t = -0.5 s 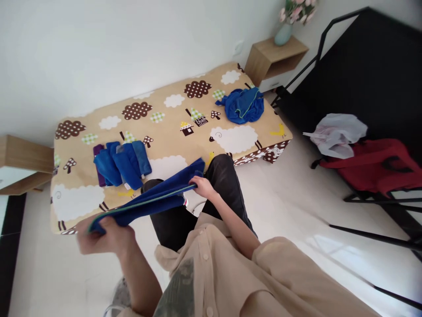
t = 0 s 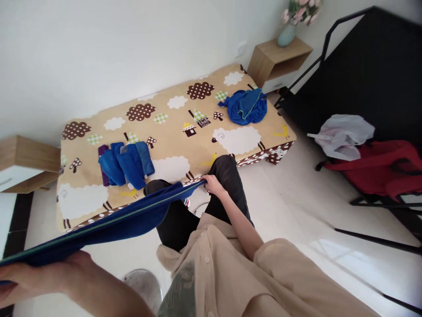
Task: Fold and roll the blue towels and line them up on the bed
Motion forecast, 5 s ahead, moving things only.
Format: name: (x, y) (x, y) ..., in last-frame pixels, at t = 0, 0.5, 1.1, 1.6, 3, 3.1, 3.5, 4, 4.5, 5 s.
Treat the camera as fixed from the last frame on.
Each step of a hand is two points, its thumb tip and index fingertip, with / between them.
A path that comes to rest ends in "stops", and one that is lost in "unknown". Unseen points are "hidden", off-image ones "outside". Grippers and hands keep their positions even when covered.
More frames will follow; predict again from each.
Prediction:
blue towel with green trim: (122, 222) (151, 158) (196, 138) (198, 134) (196, 150) (196, 151) (196, 151) (193, 156) (192, 157) (197, 155)
right hand: (206, 183)/(198, 181) (240, 115)/(237, 113) (269, 106)/(267, 104) (249, 96)/(246, 94) (241, 156)/(240, 158) (241, 156)/(240, 158) (240, 154)/(239, 156) (226, 123)/(224, 123) (222, 118)/(223, 118) (216, 124)/(218, 119)

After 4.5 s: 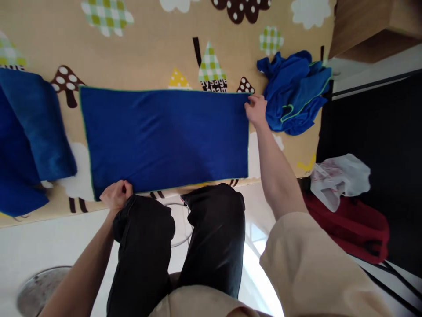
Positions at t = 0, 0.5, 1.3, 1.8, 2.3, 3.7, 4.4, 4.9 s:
blue towel with green trim: (168, 141) (182, 137) stops
left hand: (126, 182)/(123, 192) (126, 182)/(123, 192) (128, 183)/(125, 192) (122, 185)/(121, 193) (135, 177)/(134, 181) (193, 143)/(197, 129) (116, 104)/(106, 86) (111, 169)/(97, 153)
right hand: (247, 98)/(247, 96) (233, 109)/(240, 97) (217, 172)/(220, 157) stops

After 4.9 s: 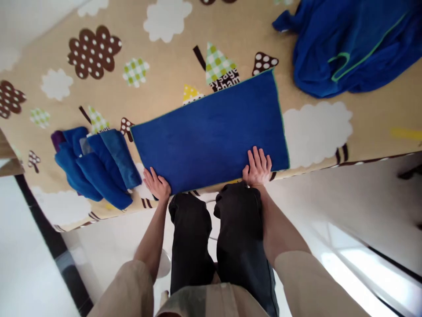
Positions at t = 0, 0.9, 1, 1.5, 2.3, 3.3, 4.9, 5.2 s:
right hand: (247, 167)/(248, 151) (240, 150)/(242, 135) (228, 130)/(228, 113) (261, 85)/(276, 66) (313, 226)/(308, 204) (209, 213)/(210, 208) (213, 182)/(211, 180) (213, 182)/(212, 180)

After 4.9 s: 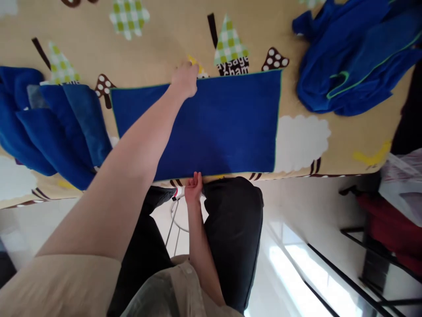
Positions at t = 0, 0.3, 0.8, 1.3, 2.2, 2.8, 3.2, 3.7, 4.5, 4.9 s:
blue towel with green trim: (201, 126) (203, 125) (202, 127) (196, 123) hidden hidden hidden (149, 286) (162, 51) (189, 132)
left hand: (197, 90)/(196, 76) (192, 90)/(191, 79) (194, 77)/(193, 70) (185, 57)/(186, 49) unknown

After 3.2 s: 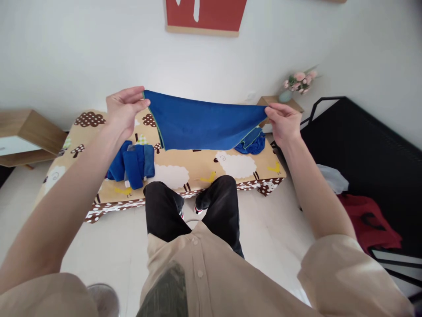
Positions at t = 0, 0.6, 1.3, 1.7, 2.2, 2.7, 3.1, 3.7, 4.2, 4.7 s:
blue towel with green trim: (201, 124) (201, 151) (196, 131) (196, 161) (196, 163) (196, 164) (196, 166) (196, 167) (196, 164) (196, 163)
left hand: (155, 103)/(145, 90) (158, 127)/(152, 125) (164, 125)/(160, 125) (176, 176)/(174, 175) (173, 180)/(171, 179) (176, 171)/(172, 170) (175, 157)/(174, 155) (176, 150)/(175, 150) (178, 161)/(175, 159) (179, 178)/(174, 176)
right hand: (264, 105)/(269, 107) (248, 132)/(252, 133) (229, 132)/(230, 134) (217, 170)/(221, 174) (219, 176)/(224, 177) (216, 166)/(217, 165) (214, 152)/(214, 152) (215, 146)/(218, 149) (217, 163)/(220, 167) (219, 174)/(222, 176)

